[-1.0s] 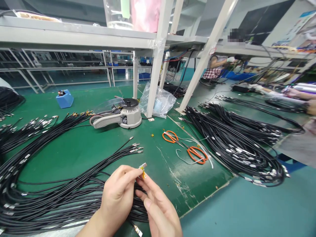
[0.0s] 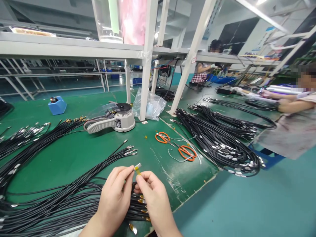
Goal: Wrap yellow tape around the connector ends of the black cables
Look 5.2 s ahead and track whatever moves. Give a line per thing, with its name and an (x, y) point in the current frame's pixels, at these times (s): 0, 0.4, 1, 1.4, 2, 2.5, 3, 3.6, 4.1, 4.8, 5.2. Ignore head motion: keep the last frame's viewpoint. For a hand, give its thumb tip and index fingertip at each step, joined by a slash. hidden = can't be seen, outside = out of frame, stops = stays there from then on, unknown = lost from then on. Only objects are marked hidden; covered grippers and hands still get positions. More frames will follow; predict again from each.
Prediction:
black cable with metal connector: (137, 167) (138, 167) (135, 168) (136, 167) (136, 168) (142, 190) (145, 183) (142, 185) (141, 191) (151, 194) hidden
piece of yellow tape: (138, 171) (137, 169) (135, 171) (134, 170) (134, 171) (141, 191) (145, 183) hidden hidden hidden hidden
left hand: (131, 175)/(135, 168) (131, 175)/(135, 170) (133, 170)/(132, 178) (135, 169)/(131, 179) (135, 170)/(131, 182) (138, 183)/(136, 197) (137, 184)/(144, 184) (138, 186)/(144, 189) (139, 190)/(140, 202) (153, 193)/(149, 207) (130, 158)/(135, 158)
right hand: (136, 173)/(136, 179) (138, 170)/(137, 174) (137, 171)/(135, 175) (136, 171)/(135, 175) (136, 171)/(135, 175) (135, 175)/(134, 177) (147, 188)/(146, 178) (146, 188)/(143, 190) (146, 193)/(141, 192) (152, 192)/(153, 197) unknown

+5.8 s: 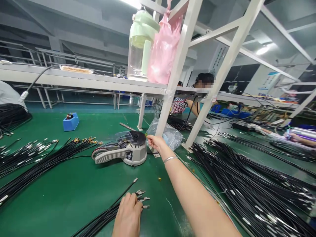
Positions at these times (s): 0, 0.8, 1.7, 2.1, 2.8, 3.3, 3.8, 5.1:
black cable with metal connector: hidden (146, 233) outside outside outside outside outside outside
piece of yellow tape: (147, 136) outside outside outside outside outside outside outside
left hand: (136, 204)/(141, 210) outside/(144, 233) outside outside outside outside outside outside
right hand: (148, 131)/(148, 132) outside outside outside outside outside outside outside

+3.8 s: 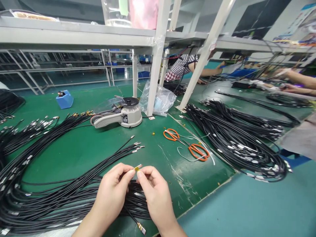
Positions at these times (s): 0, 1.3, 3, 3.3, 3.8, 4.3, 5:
black cable with metal connector: (139, 167) (133, 178) hidden hidden hidden hidden hidden
black cable with metal connector: hidden hidden hidden (134, 144) (135, 155) (136, 159) (136, 157)
piece of yellow tape: (137, 169) (132, 179) hidden hidden hidden hidden hidden
piece of yellow tape: hidden hidden hidden (145, 103) (138, 166) stops
left hand: (135, 169)/(136, 176) (134, 178)/(130, 189) unknown
right hand: (138, 170)/(137, 176) (134, 176)/(133, 176) (140, 93)/(141, 95) (147, 102)/(144, 104) (135, 192)/(139, 169) (130, 192)/(137, 169) (129, 192)/(136, 167)

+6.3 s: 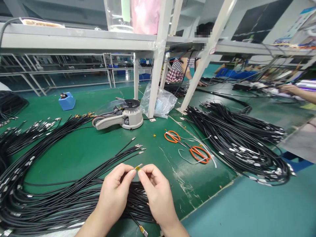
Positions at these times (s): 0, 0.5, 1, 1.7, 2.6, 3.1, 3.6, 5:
black cable with metal connector: (140, 166) (139, 165) (139, 165) (139, 189) (158, 185) hidden hidden hidden
piece of yellow tape: (138, 169) (137, 167) (137, 167) (138, 190) hidden hidden hidden hidden
left hand: (135, 169)/(136, 177) (136, 169)/(136, 177) (137, 169)/(136, 179) (138, 187)/(135, 202) (160, 190)/(155, 199) unknown
right hand: (140, 170)/(139, 175) (139, 169)/(138, 174) (138, 168)/(138, 175) (138, 185)/(139, 186) (158, 186)/(160, 194) (155, 127)/(157, 130) (143, 95)/(141, 96) (126, 202)/(137, 175)

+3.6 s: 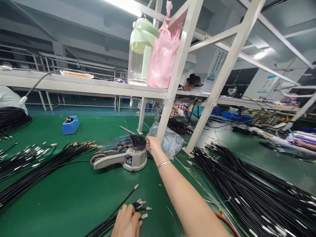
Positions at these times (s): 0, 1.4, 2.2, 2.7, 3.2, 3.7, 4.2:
left hand: (134, 218)/(139, 221) outside outside outside outside outside outside
right hand: (150, 134)/(147, 134) outside outside outside outside outside outside

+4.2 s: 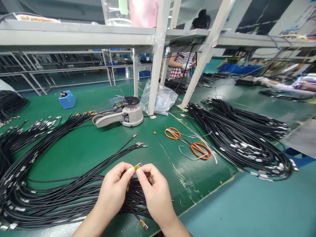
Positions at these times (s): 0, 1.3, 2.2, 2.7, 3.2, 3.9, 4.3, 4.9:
black cable with metal connector: (138, 165) (133, 176) (154, 185) hidden hidden hidden hidden hidden
piece of yellow tape: (136, 167) (133, 177) hidden hidden hidden hidden hidden hidden
left hand: (135, 167)/(134, 176) (135, 175)/(132, 186) (153, 180)/(152, 190) (139, 148)/(144, 149) (142, 148)/(146, 150) (141, 146)/(146, 148) stops
right hand: (139, 170)/(137, 174) (136, 173)/(135, 177) (157, 183)/(159, 191) (147, 132)/(145, 137) (131, 100)/(130, 97) (133, 109)/(133, 110) (125, 105)/(126, 107) (124, 104)/(125, 106)

